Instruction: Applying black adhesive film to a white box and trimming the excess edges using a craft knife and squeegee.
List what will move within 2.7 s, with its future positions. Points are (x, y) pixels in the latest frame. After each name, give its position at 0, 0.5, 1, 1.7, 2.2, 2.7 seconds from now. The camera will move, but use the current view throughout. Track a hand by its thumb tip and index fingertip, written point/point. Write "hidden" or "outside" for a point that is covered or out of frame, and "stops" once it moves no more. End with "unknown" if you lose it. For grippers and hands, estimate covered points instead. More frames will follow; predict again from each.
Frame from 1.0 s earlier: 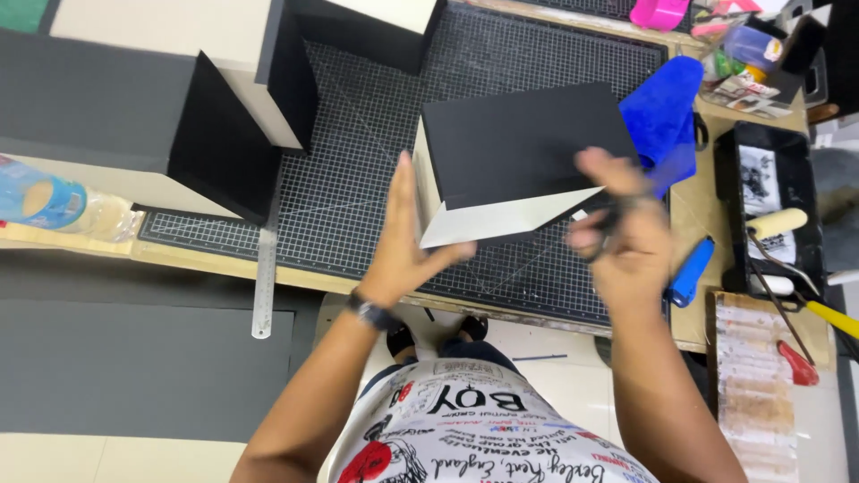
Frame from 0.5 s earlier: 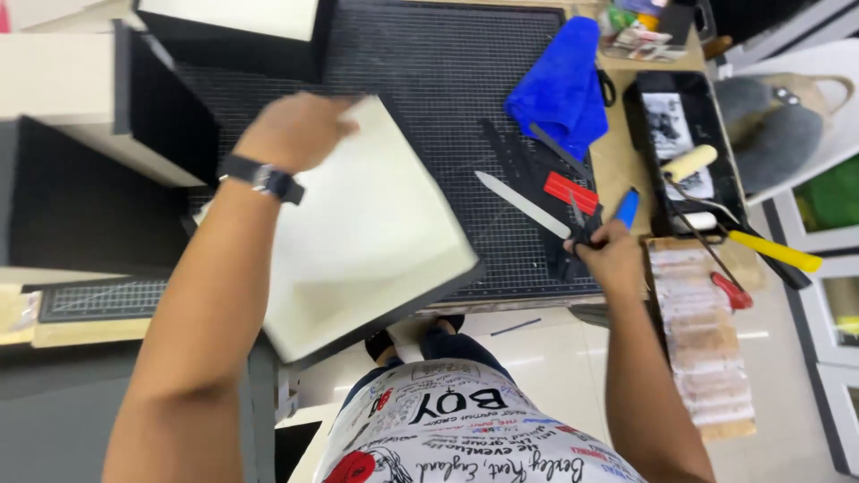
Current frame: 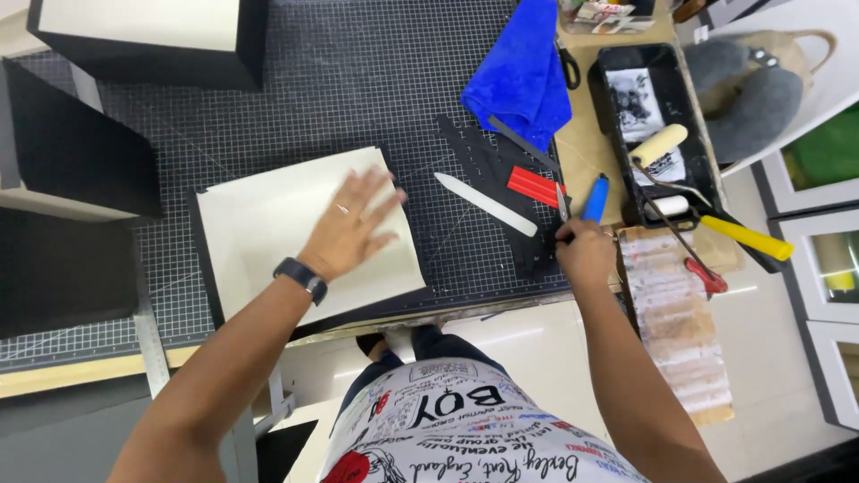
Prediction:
black and white box: (306, 241) (310, 246) (345, 241) (348, 243) (350, 246) (349, 250)
thin dark paintbrush: (678, 237) (678, 237) (678, 237) (700, 212) (730, 102) (716, 95)
left hand: (400, 231)/(405, 190) (450, 247)/(431, 230) (479, 219)/(460, 219) (480, 219)/(460, 219) (477, 207)/(457, 211) (473, 207)/(459, 209)
right hand: (561, 245)/(562, 241) (619, 222)/(622, 220) (738, 217)/(750, 212) (713, 229)/(717, 216) (733, 89)/(732, 102) (705, 78)/(703, 99)

